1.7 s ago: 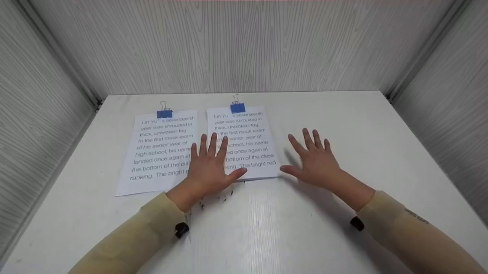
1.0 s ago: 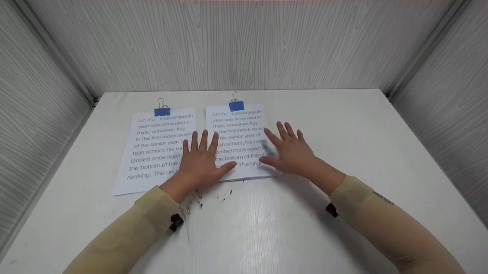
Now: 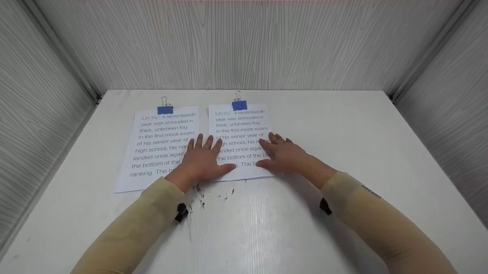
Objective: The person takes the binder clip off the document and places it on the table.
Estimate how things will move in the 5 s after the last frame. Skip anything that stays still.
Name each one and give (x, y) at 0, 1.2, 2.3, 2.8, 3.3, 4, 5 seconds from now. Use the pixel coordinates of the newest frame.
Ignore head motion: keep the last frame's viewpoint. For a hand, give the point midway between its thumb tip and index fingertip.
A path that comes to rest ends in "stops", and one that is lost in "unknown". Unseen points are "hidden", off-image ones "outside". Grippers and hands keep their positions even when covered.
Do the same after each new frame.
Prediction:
printed paper document: (242, 140) (261, 159) (272, 178) stops
blue binder clip: (239, 105) (259, 120) (269, 134) stops
left hand: (225, 148) (244, 170) (255, 190) (254, 190) (244, 142) (241, 132) (244, 132)
right hand: (255, 148) (277, 170) (291, 191) stops

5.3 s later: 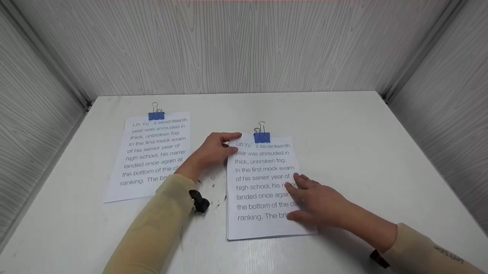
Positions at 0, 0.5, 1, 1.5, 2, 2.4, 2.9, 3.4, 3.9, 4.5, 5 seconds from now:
printed paper document: (265, 183) (266, 182) (268, 182) (272, 185) (275, 187) stops
blue binder clip: (262, 137) (263, 134) (267, 133) (272, 134) (277, 136) (279, 137) (278, 136) (287, 126) (337, 126) (368, 142) (372, 147)
left hand: (237, 138) (237, 136) (239, 136) (243, 137) (246, 139) (248, 140) (248, 140) (248, 143) (247, 143) stops
right hand: (284, 196) (284, 190) (295, 131) (288, 107) (277, 109) (273, 115) (270, 114) (281, 104) (334, 109) (366, 127) (372, 132)

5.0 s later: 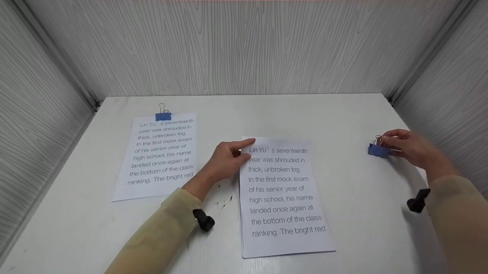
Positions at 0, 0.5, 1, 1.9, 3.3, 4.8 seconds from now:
printed paper document: (281, 191) (280, 190) (278, 186) (278, 187) (290, 170) hidden
left hand: (250, 144) (249, 144) (245, 141) (257, 162) (276, 184) unknown
right hand: (377, 135) (376, 135) (385, 121) (318, 156) (311, 188) unknown

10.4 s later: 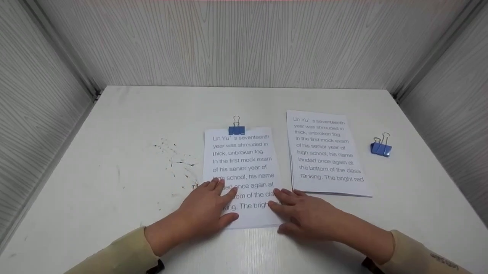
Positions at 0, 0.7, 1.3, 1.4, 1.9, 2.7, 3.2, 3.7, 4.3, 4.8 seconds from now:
printed paper document: (241, 174) (244, 176) (246, 177) (246, 177) (246, 177) (246, 176) (246, 176) (247, 175) (244, 177) (245, 183)
left hand: (234, 198) (237, 200) (237, 200) (237, 200) (237, 200) (237, 200) (237, 200) (236, 198) (224, 124) (226, 107)
right hand: (270, 212) (274, 210) (277, 129) (275, 125) (268, 121) (262, 123) (261, 127) (262, 127) (264, 127) (265, 132)

